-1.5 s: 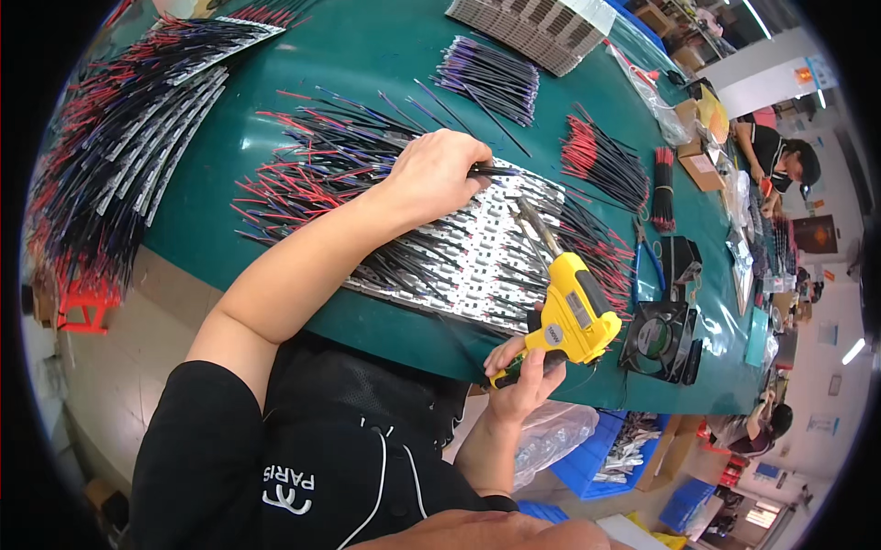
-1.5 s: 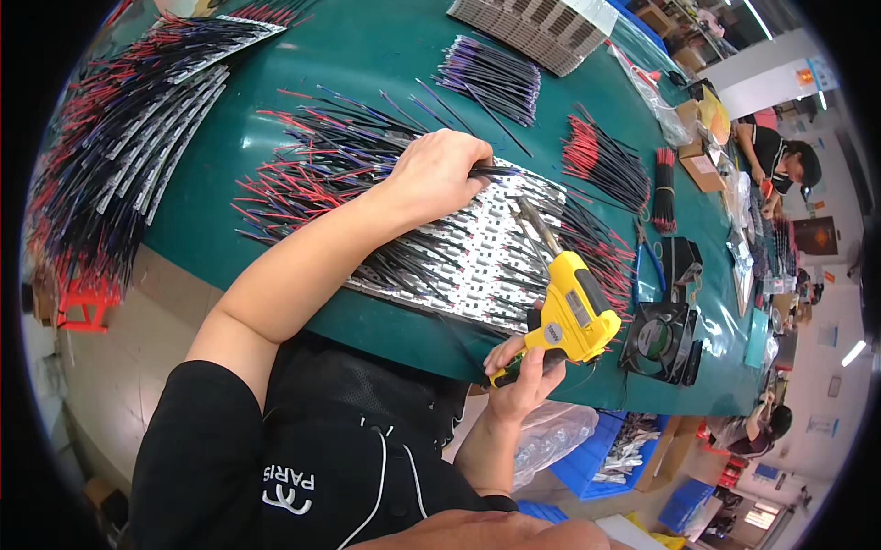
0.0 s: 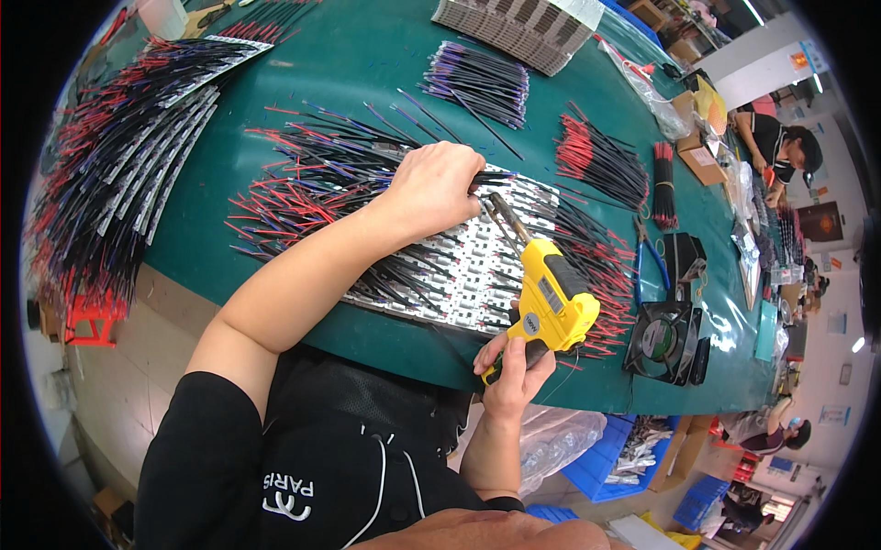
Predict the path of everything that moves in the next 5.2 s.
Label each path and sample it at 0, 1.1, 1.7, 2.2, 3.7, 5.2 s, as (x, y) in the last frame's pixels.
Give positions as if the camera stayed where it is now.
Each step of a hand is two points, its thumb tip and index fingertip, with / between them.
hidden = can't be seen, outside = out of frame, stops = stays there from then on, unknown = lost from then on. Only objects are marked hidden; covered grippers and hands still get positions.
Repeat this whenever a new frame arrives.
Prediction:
yellow soldering gun: (548, 289) (551, 295) (562, 298) (551, 293) (571, 335) (546, 309)
small bunch of purple-tipped black wires: (480, 179) (477, 180) (488, 184) (486, 184) (476, 187) (474, 198)
left hand: (469, 196)/(466, 179) (467, 199)/(466, 181) (468, 202)/(474, 180) (469, 203)/(470, 182) (477, 202)/(470, 176) (463, 213)/(458, 199)
right hand: (520, 336)/(517, 314) (524, 344)/(520, 324) (532, 345)/(532, 310) (514, 342)/(521, 323) (544, 377)/(543, 337) (516, 357)/(516, 332)

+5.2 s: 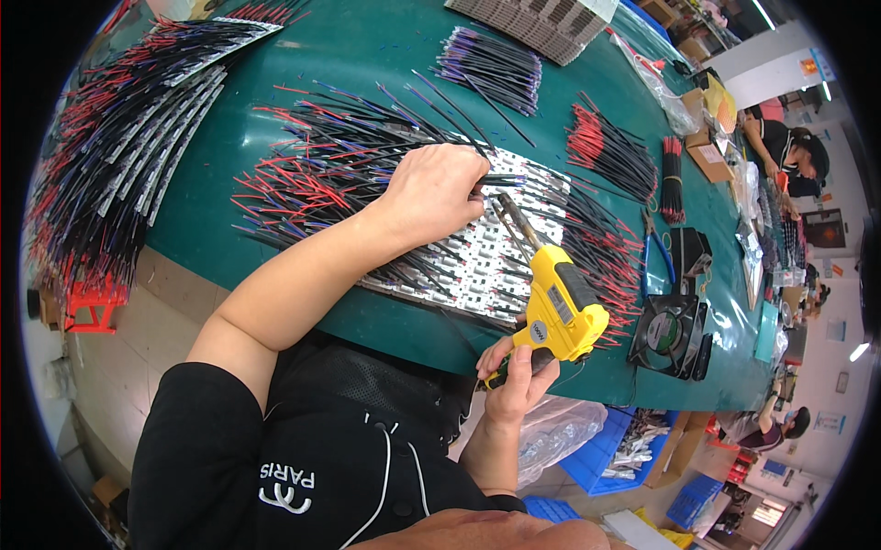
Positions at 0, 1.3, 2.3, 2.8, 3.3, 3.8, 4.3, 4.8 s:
yellow soldering gun: (556, 296) (555, 303) (571, 317) (579, 330) (566, 328) (550, 320) (562, 322) (558, 328)
small bunch of purple-tipped black wires: (486, 181) (485, 178) (496, 178) (466, 50) (473, 189) (477, 192) (480, 194) (471, 191)
left hand: (474, 197)/(469, 183) (472, 186)/(475, 171) (476, 184)/(477, 174) (468, 69)/(469, 53) (471, 205)/(467, 186) (470, 210)/(462, 196) (468, 209)/(464, 197) (464, 210)/(468, 191)
right hand: (525, 344)/(524, 318) (520, 351)/(519, 329) (534, 364)/(538, 321) (539, 374)/(553, 332) (529, 374)/(534, 332) (515, 367)/(514, 342) (526, 368)/(526, 332) (522, 376)/(520, 348)

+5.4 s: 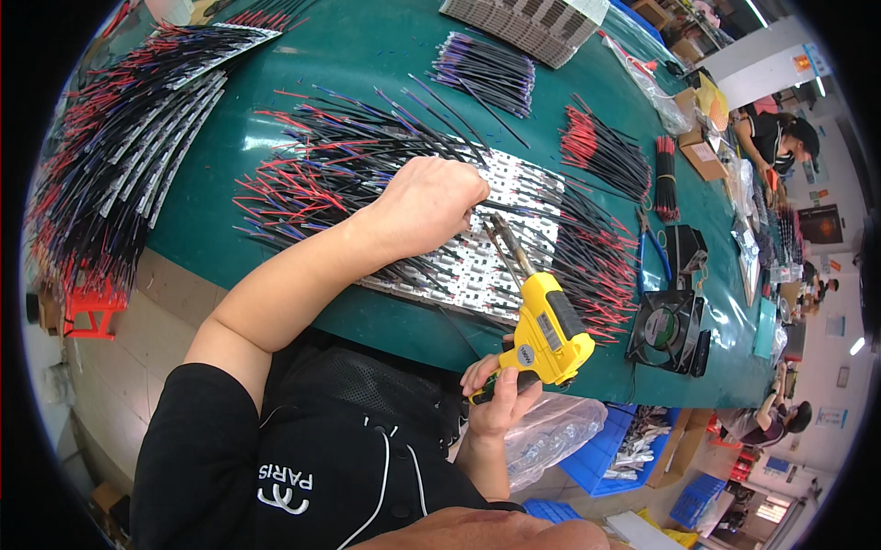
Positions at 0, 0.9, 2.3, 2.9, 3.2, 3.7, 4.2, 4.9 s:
yellow soldering gun: (545, 323) (562, 340) (543, 339) (561, 352) (545, 349) (545, 348) (585, 378) (607, 389)
small bunch of purple-tipped black wires: (483, 203) (471, 152) (470, 213) (467, 209) (471, 212) (476, 218) (466, 152) (463, 222)
left hand: (463, 212)/(465, 200) (470, 157)/(472, 148) (463, 226)/(458, 217) (459, 227)/(459, 215) (464, 228)/(461, 218) (464, 230)/(464, 216) (460, 155)/(456, 151) (466, 232)/(469, 220)
right hand: (513, 365)/(509, 337) (516, 379)/(543, 342) (509, 381)/(509, 354) (524, 394)/(530, 352) (508, 392)/(510, 365) (509, 391)/(516, 351) (544, 411)/(550, 362) (565, 427)/(572, 374)

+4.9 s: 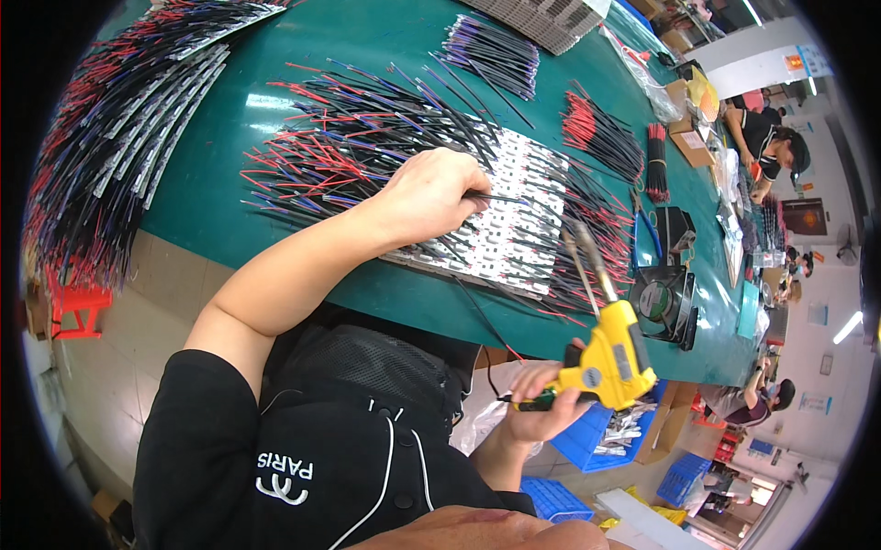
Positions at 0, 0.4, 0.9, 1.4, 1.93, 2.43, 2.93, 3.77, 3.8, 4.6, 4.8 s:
yellow soldering gun: (615, 352) (563, 339) (551, 329) (560, 334) (555, 341) (548, 337) (562, 347) (580, 362) (581, 362) (563, 356) (554, 355)
small bunch of purple-tipped black wires: (476, 195) (481, 207) (482, 205) (484, 205) (480, 204) (483, 210) (489, 210) (491, 207) (492, 206) (478, 223) (478, 227)
left hand: (479, 205)/(482, 194) (477, 212)/(474, 199) (472, 217)/(468, 204) (473, 217)/(469, 206) (471, 214)/(475, 198) (471, 216)/(477, 203) (472, 215)/(478, 204) (487, 210)/(489, 200) (486, 216)/(487, 206) (470, 230)/(473, 218) (469, 233)/(467, 221)
right hand: (580, 389)/(581, 340) (529, 378)/(529, 340) (520, 368)/(518, 342) (522, 370)/(535, 331) (522, 382)/(520, 351) (516, 375)/(515, 346) (526, 380)/(530, 338) (546, 393)/(549, 351) (546, 393)/(549, 352) (531, 393)/(532, 349) (519, 393)/(518, 354)

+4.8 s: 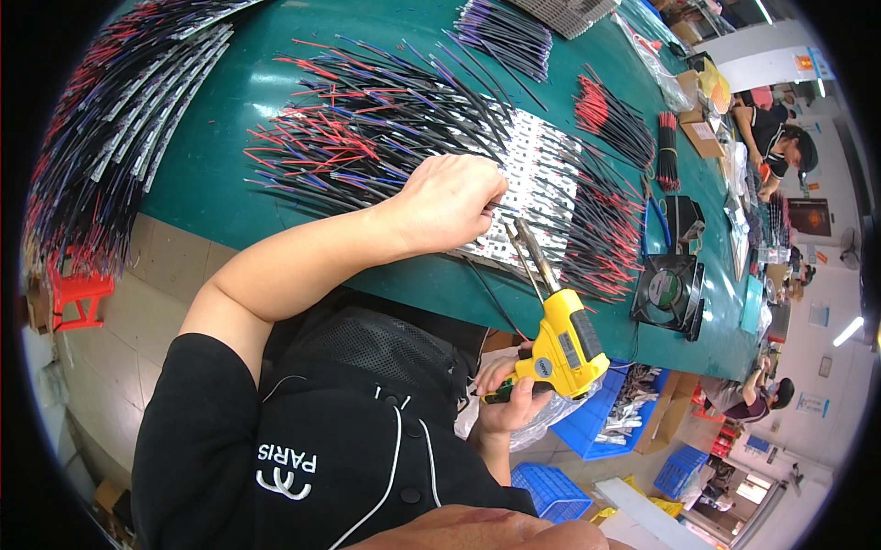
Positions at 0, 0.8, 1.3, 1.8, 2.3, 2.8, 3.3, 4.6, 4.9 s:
yellow soldering gun: (564, 341) (550, 334) (568, 344) (557, 341) (577, 356) (557, 346) (550, 341) (575, 361) (559, 358)
small bunch of purple-tipped black wires: (490, 208) (496, 206) (493, 196) (492, 202) (499, 199) (496, 195) (494, 197) (481, 220) (486, 226)
left hand: (480, 214)/(479, 201) (485, 212)/(482, 200) (481, 214)/(478, 200) (481, 214)/(477, 203) (481, 211)/(477, 202) (480, 215)/(476, 203) (479, 214)/(474, 203) (483, 225)/(481, 218) (479, 226)/(476, 220)
right hand: (529, 379)/(528, 339) (516, 373)/(524, 337) (534, 380)/(537, 336) (521, 378)/(520, 349) (537, 387)/(542, 342) (522, 380)/(527, 340) (518, 378)/(518, 350) (540, 393)/(538, 354) (521, 392)/(523, 359)

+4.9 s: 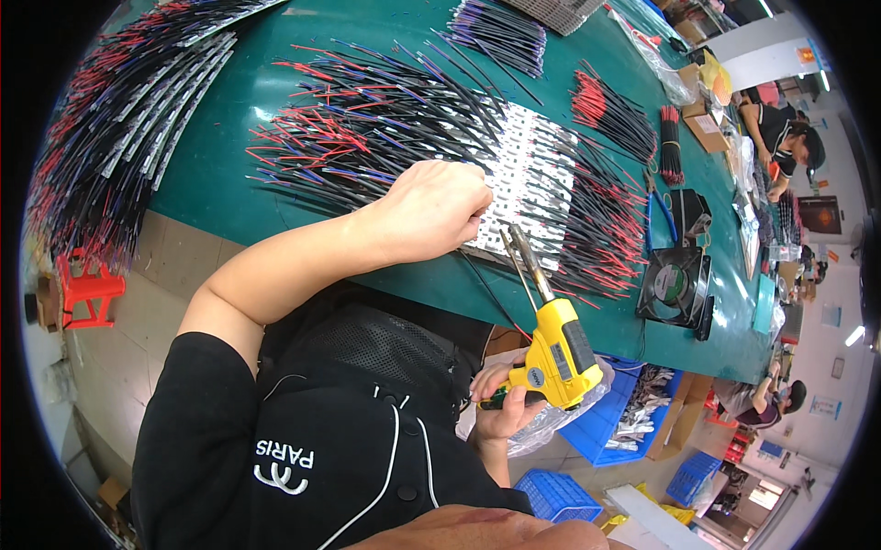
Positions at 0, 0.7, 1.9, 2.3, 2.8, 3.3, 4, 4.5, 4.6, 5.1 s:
yellow soldering gun: (557, 352) (545, 344) (542, 354) (560, 360) (607, 364) (614, 366) (586, 354) (587, 360) (587, 361) (603, 369)
thick bunch of purple-tipped black wires: hidden hidden hidden hidden hidden hidden (454, 7) outside outside (461, 205)
left hand: (472, 218)/(469, 212) (473, 220)/(467, 211) (476, 224)/(469, 215) (475, 222)/(466, 215) (499, 65)/(511, 45) (484, 71)/(494, 61) (469, 2)/(478, 3) outside outside (462, 201)/(482, 187)
right hand: (518, 387)/(521, 354) (503, 382)/(525, 344) (503, 392)/(524, 350) (520, 396)/(532, 348) (567, 391)/(576, 345) (579, 387)/(588, 353) (542, 384)/(558, 363) (538, 389)/(559, 362) (537, 388)/(558, 359) (560, 395)/(573, 351)

